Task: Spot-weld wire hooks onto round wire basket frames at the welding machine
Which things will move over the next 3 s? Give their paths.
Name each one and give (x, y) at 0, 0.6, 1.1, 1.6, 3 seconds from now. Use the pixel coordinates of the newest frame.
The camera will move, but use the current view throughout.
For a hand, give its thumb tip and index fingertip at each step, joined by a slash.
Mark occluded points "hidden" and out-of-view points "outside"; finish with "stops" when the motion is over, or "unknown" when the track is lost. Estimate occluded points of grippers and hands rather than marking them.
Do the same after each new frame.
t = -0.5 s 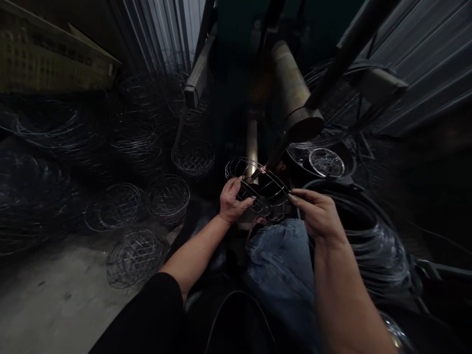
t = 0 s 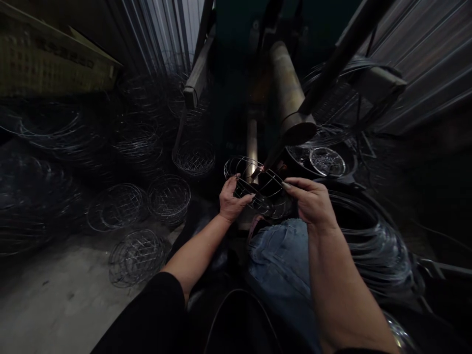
left hand: (253, 193)/(240, 174) (250, 190)/(233, 174) (251, 191)/(237, 178) (250, 192)/(239, 184) (245, 189)/(239, 187)

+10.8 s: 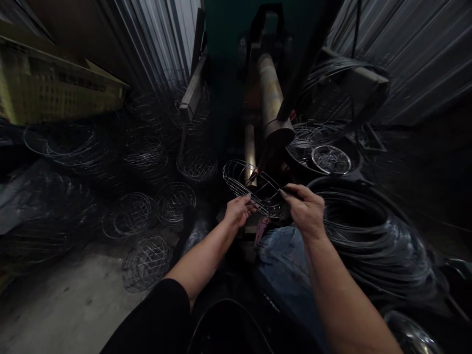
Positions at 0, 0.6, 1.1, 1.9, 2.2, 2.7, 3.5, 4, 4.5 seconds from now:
left hand: (251, 194)/(249, 198) (254, 204)/(256, 194) (249, 199)/(250, 192) (250, 197)/(250, 188) (249, 193)/(247, 183) stops
right hand: (281, 191)/(282, 188) (278, 195)/(281, 192) (271, 188)/(276, 185) (276, 198)/(277, 194) (272, 186)/(274, 182) (270, 183)/(271, 178) (278, 198)/(279, 192) (268, 181)/(270, 177) (288, 200)/(290, 195)

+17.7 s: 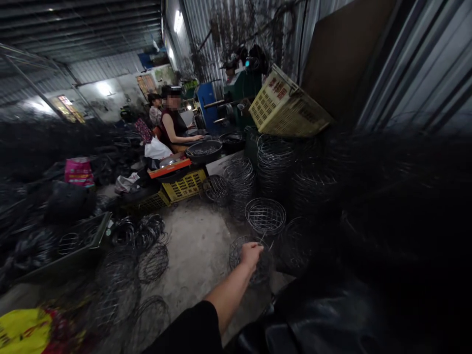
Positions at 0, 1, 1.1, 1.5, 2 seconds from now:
left hand: (266, 241)/(265, 245) outside outside outside outside

